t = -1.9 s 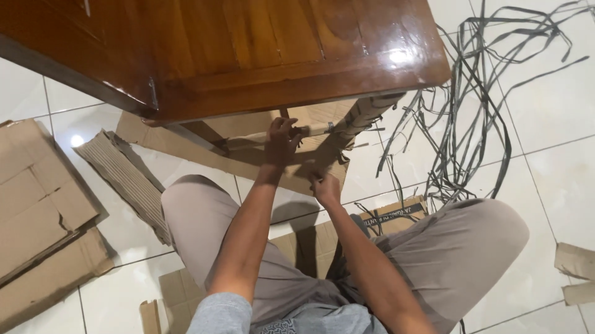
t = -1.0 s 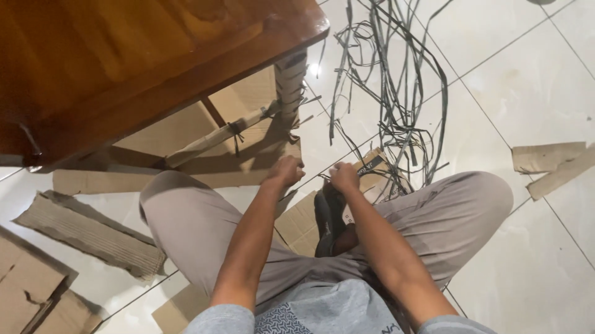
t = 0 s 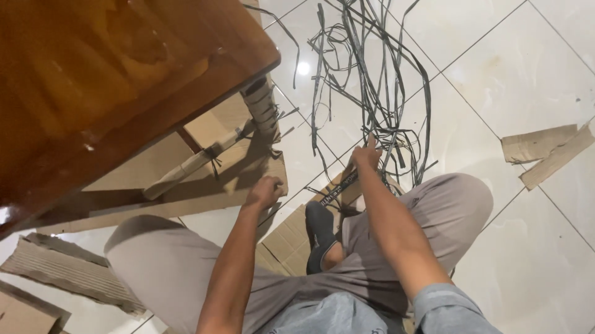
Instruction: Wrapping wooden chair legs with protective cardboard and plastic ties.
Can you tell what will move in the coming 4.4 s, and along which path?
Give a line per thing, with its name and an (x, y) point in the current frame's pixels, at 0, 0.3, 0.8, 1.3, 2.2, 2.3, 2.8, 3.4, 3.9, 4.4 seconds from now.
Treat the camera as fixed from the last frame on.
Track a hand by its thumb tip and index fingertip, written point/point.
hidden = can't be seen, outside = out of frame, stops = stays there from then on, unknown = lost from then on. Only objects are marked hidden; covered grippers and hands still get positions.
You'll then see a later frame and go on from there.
dark plastic tie strip: hidden (376, 130) (360, 142) (296, 161) (296, 169) (296, 173) (279, 174) (260, 181) (233, 195) (224, 212)
left hand: (280, 191)/(281, 185) (276, 187)/(278, 183) (273, 185)/(275, 181) (273, 187)/(275, 180) (274, 187)/(276, 181) (274, 187)/(276, 181) (276, 166)/(277, 169) (253, 172)/(250, 168) (217, 181)/(216, 178) (206, 178)/(194, 163)
right hand: (360, 145)/(372, 133) (366, 135)/(375, 129) (350, 137)/(364, 130) (295, 179)/(297, 176) (302, 169)/(305, 169) (304, 168)/(306, 169) (280, 172)/(282, 171) (261, 186)/(264, 179) (236, 197)/(239, 196) (226, 211)/(227, 213)

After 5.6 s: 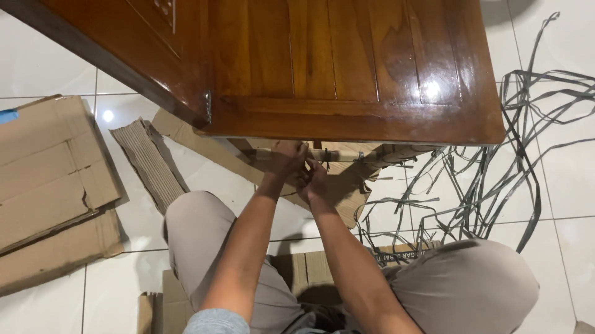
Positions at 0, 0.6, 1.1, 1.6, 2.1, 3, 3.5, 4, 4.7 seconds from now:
dark plastic tie strip: (305, 167) (308, 165) (312, 144) (310, 145) (305, 158) (309, 161) (310, 157) (314, 153) (311, 152)
left hand: (305, 145)/(303, 149) (307, 144)/(306, 143) (310, 148)/(307, 146) (310, 140)/(306, 139) (306, 144)/(301, 137) (316, 150)/(312, 147) (313, 152)/(314, 149) (313, 152)/(312, 151) (308, 144)/(308, 142)
right hand: (308, 158)/(309, 163) (309, 167)/(307, 172) (314, 137)/(318, 140) (319, 135)/(317, 144) (307, 162)/(314, 154) (308, 169)/(309, 167) (308, 167)/(307, 164) (316, 154)/(316, 153) (315, 154)/(312, 157)

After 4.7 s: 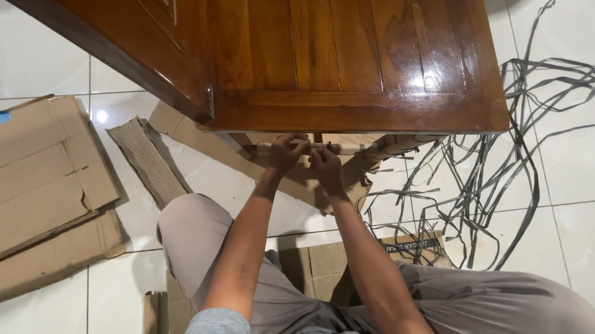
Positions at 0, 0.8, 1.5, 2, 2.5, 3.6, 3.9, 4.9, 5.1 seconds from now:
left hand: (306, 143)/(306, 140) (311, 144)/(305, 149) (300, 134)/(299, 138) (294, 132)/(295, 135) (307, 140)/(304, 147) (308, 151)/(305, 148) stops

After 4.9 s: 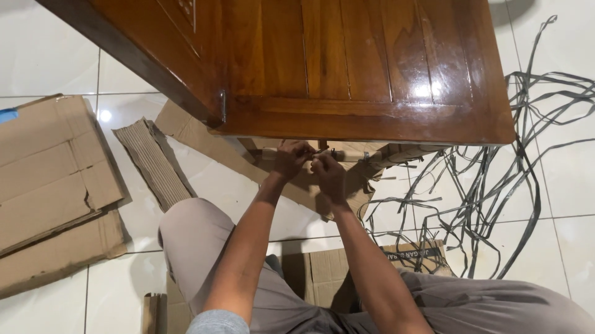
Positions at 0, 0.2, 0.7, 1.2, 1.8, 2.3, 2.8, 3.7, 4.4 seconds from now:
dark plastic tie strip: (312, 156) (312, 155) (313, 155) (312, 156) (314, 158) (332, 168) stops
dark plastic tie strip: hidden hidden hidden hidden hidden hidden (373, 205) (357, 207) (346, 214)
left hand: (315, 155)/(312, 153) (313, 154)/(311, 151) (315, 154)/(310, 154) (310, 148)/(307, 148) (310, 145)/(305, 145) (307, 141)/(308, 135) (353, 175)/(355, 171) (350, 200)/(349, 198) (350, 206)/(350, 202)
right hand: (315, 162)/(313, 158) (314, 160)/(314, 155) (315, 159)/(316, 156) (313, 164)/(314, 169) (314, 173)/(313, 178) (339, 202)/(340, 200) (356, 217)/(355, 215) (353, 215)/(354, 204) (372, 201)/(364, 198)

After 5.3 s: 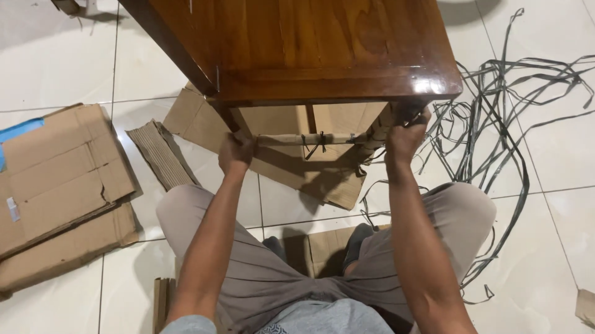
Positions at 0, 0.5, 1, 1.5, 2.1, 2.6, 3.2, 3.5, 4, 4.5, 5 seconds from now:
glossy wooden chair: (302, 54) (306, 49) (312, 44) (305, 45) (267, 26) stops
dark plastic tie strip: hidden hidden hidden hidden (300, 178) (291, 172) (293, 172) (295, 170) (293, 141) (291, 140) (297, 144)
left hand: (252, 138)/(242, 141) (252, 120)/(241, 112) (262, 130)/(253, 121) (268, 147)/(243, 140) (298, 150)/(292, 139) (292, 134)/(280, 141) (289, 131)/(285, 137) (288, 128)/(283, 135) (288, 138)/(287, 138) (291, 139)/(291, 139) (296, 128)/(282, 138)
right hand: (394, 119)/(415, 102) (395, 90)/(419, 80) (406, 78)/(423, 68) (391, 106)/(401, 91) (302, 185)/(302, 189) (295, 151)/(292, 153) (290, 147)/(295, 151) (292, 147)/(290, 149) (290, 139)/(298, 148) (291, 124)/(290, 127) (306, 134)/(298, 149)

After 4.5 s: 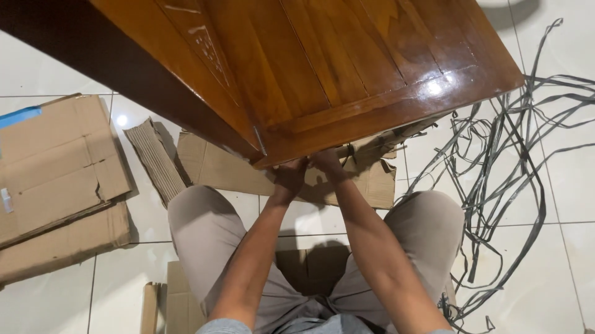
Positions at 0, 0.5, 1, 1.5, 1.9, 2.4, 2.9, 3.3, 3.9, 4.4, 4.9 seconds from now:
left hand: (309, 161)/(309, 160) (314, 146)/(298, 154) (312, 148)/(300, 155) (312, 150)/(305, 151) (317, 159)/(315, 155) (315, 162)/(317, 159) (318, 161)/(316, 157) (317, 155)/(317, 152) (323, 158)/(315, 154) (315, 156)/(312, 154) (302, 148)/(301, 151)
right hand: (311, 146)/(309, 149) (326, 157)/(315, 171) (306, 165)/(307, 162) (309, 177)/(312, 178) (313, 177)/(321, 169) (312, 174)/(314, 169) (316, 166)/(321, 164) (313, 165)/(313, 167) (323, 161)/(319, 161) (317, 160)/(317, 165) (316, 165)/(318, 170)

